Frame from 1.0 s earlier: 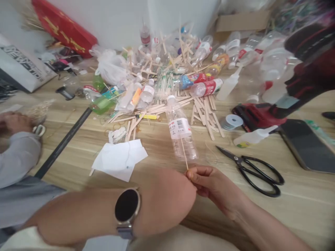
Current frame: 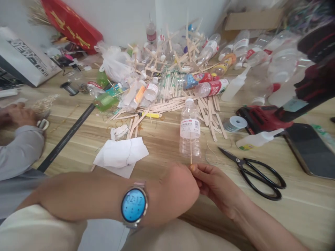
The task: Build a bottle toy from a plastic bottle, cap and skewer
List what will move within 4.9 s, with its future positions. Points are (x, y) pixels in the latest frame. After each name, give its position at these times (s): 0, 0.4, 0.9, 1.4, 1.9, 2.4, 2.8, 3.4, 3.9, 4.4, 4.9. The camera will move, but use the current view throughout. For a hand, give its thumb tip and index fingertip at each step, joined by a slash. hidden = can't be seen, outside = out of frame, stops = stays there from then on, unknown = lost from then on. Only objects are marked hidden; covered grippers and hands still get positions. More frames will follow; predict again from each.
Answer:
clear plastic bottle with skewer: (190, 130) (192, 127) (196, 127) (202, 130) (203, 131) (185, 129) (182, 127) (181, 130) (181, 129) (178, 130) (177, 130)
yellow rubber band: (192, 167) (193, 165) (190, 166) (185, 166) (183, 173) (181, 176) (186, 172) (188, 170) (190, 169) (189, 173) (189, 174)
left hand: (207, 192)/(185, 194) (192, 172)/(190, 183) (186, 168)/(183, 174) (179, 165)/(178, 166) (176, 178)/(171, 184) (173, 181)/(167, 193) (182, 175)/(178, 187) (196, 175)/(190, 187) (196, 172)/(190, 183) (198, 171)/(186, 179) (196, 174)/(186, 184)
right hand: (188, 167)/(191, 177) (191, 164)/(189, 171) (189, 163)/(182, 165) (184, 162)/(180, 169) (184, 162)/(180, 173) (183, 170)/(183, 184) (185, 169)/(186, 185) (193, 168)/(186, 184) (197, 173)/(193, 188) (201, 178)/(196, 190) (202, 172)/(207, 189)

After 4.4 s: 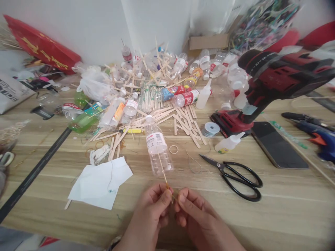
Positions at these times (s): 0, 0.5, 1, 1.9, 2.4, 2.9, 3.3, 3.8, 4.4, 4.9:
clear plastic bottle with skewer: (157, 145) (155, 146) (170, 148) (170, 144) (177, 144) (181, 140) (169, 139) (172, 141) (166, 142) (164, 140)
yellow rubber band: (171, 191) (170, 192) (174, 199) (172, 189) (173, 189) (174, 191) (172, 190) (174, 190) (171, 185) (167, 182)
left hand: (178, 188)/(170, 197) (176, 192)/(171, 204) (180, 200)/(170, 211) (175, 200)/(172, 202) (172, 197)/(170, 199) (176, 207)/(168, 212) (167, 190)/(160, 201) (175, 187)/(177, 186) (174, 180)/(174, 184) (170, 178)/(169, 182)
right hand: (180, 196)/(180, 209) (181, 189)/(190, 205) (189, 202)/(207, 210) (168, 190)/(171, 203) (169, 191)/(171, 204) (169, 187)/(175, 203) (171, 189)/(180, 209) (170, 195)/(174, 217) (167, 193)/(172, 197) (165, 184)/(171, 197)

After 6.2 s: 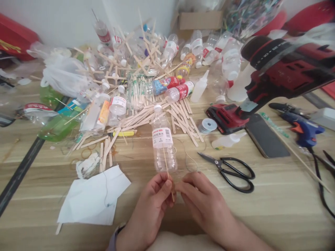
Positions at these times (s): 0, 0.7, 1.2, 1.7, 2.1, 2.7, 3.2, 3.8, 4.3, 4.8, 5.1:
clear plastic bottle with skewer: (163, 139) (163, 140) (163, 143) (172, 146) (162, 142) (150, 139) (155, 141) (157, 143) (157, 143) (152, 146) (159, 157)
yellow rubber band: (173, 189) (177, 188) (176, 190) (182, 195) (178, 198) (173, 189) (172, 190) (175, 192) (173, 192) (175, 198) (177, 207)
left hand: (176, 179)/(172, 186) (179, 180)/(176, 186) (181, 184)/(176, 189) (187, 190)/(181, 194) (183, 189)/(178, 192) (176, 182)/(170, 185) (175, 182)/(174, 188) (175, 184)/(173, 196) (170, 181)/(171, 198) (132, 159)/(134, 164) (140, 132)/(156, 133)
right hand: (184, 187)/(179, 200) (181, 182)/(180, 191) (188, 180)/(188, 188) (174, 181)/(193, 189) (175, 204)/(182, 211) (167, 203)/(172, 209) (170, 194)/(178, 213) (174, 198)/(179, 215) (174, 202)/(177, 216) (178, 209)/(180, 218) (179, 221)/(176, 229)

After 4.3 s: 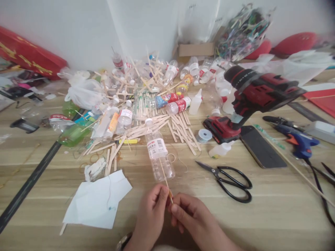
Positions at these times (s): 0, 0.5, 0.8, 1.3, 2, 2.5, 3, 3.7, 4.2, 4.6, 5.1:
clear plastic bottle with skewer: (158, 149) (153, 152) (158, 161) (155, 175) (153, 183) (153, 185) (153, 188) (149, 185) (147, 188) (146, 180) (145, 168)
yellow rubber band: (171, 196) (172, 201) (174, 210) (153, 237) (142, 244) (139, 248) (138, 250) outside outside outside (160, 220)
thin pull string: (183, 165) (183, 165) (183, 165) (175, 171) (171, 160) (171, 158) (168, 164) (172, 164) (169, 165) (172, 164) (162, 157)
left hand: (168, 184)/(169, 202) (134, 161)/(136, 167) (143, 138)/(156, 140) (149, 142)/(167, 151) (150, 146)/(168, 156) (153, 147)/(169, 158) (156, 151)/(170, 159) (147, 148)/(166, 161) (145, 148)/(166, 157) (141, 146)/(159, 150) (131, 141)/(146, 146)
right hand: (170, 203)/(174, 220) (173, 209)/(177, 223) (174, 220)/(173, 233) (180, 173)/(176, 156) (174, 163)/(173, 167) (174, 162)/(173, 171) (168, 175)/(171, 182) (185, 168)/(183, 172) (176, 171)/(179, 180) (181, 170)/(178, 165) (162, 230)/outside

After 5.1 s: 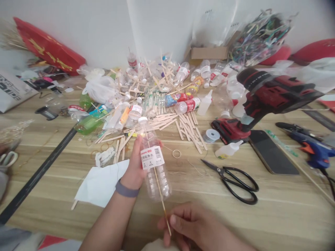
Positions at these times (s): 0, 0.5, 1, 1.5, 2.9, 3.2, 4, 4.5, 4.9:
clear plastic bottle with skewer: (152, 159) (153, 159) (153, 158) (153, 157) (152, 162) (141, 161) (147, 174) (143, 173) (147, 173)
yellow rubber band: (164, 207) (173, 212) (174, 210) (176, 208) (154, 230) (127, 237) (124, 243) (126, 236) hidden
thin pull string: (170, 149) (176, 154) (183, 159) (182, 158) (176, 150) (182, 154) (184, 158) (201, 163) (192, 160)
left hand: (141, 133)/(155, 138) (141, 134)/(152, 138) (140, 134)/(151, 137) (140, 135)/(151, 137) (144, 132)/(160, 139) (136, 130)/(154, 137) (146, 138)/(164, 147) (146, 142)/(156, 149) (151, 140)/(162, 151)
right hand: (167, 213)/(158, 235) (176, 226)/(175, 226) (178, 227)/(176, 223) (181, 239)/(177, 223) (186, 165)/(182, 155) (190, 158)/(185, 164) (199, 163)/(196, 170) (247, 170)/(242, 173) (227, 168)/(221, 174)

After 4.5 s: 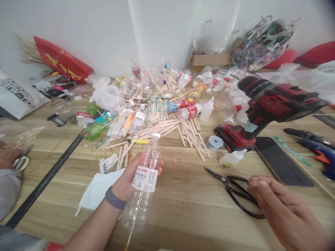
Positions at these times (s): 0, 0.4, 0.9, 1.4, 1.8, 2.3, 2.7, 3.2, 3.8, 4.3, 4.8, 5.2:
clear plastic bottle with skewer: (144, 181) (148, 181) (158, 188) (160, 191) (150, 187) (149, 185) (153, 188) (154, 190) (156, 194) (148, 191) (148, 195) (151, 195)
thin pull string: (204, 171) (194, 168) (187, 162) (181, 165) (185, 168) (195, 168) (183, 171) (179, 169) (186, 175) (184, 174) (192, 176) (185, 176)
left hand: (148, 150)/(158, 157) (152, 147)/(164, 159) (167, 156)/(174, 165) (171, 161)/(176, 167) (160, 157)/(163, 162) (158, 155)/(163, 161) (163, 156)/(167, 163) (166, 159)/(169, 163) (171, 164)/(173, 169) (160, 161)/(162, 166) (161, 166)/(165, 167) (166, 163)/(169, 168)
right hand: (252, 180)/(248, 184) (231, 178)/(225, 184) (208, 161)/(204, 171) (190, 172)/(178, 173) (209, 173)/(202, 176) (238, 179)/(233, 181) (200, 175)/(198, 183) (189, 172)/(187, 179) (204, 179)/(203, 188) (211, 181)/(210, 189) (226, 184)/(224, 187) (204, 180)/(203, 187)

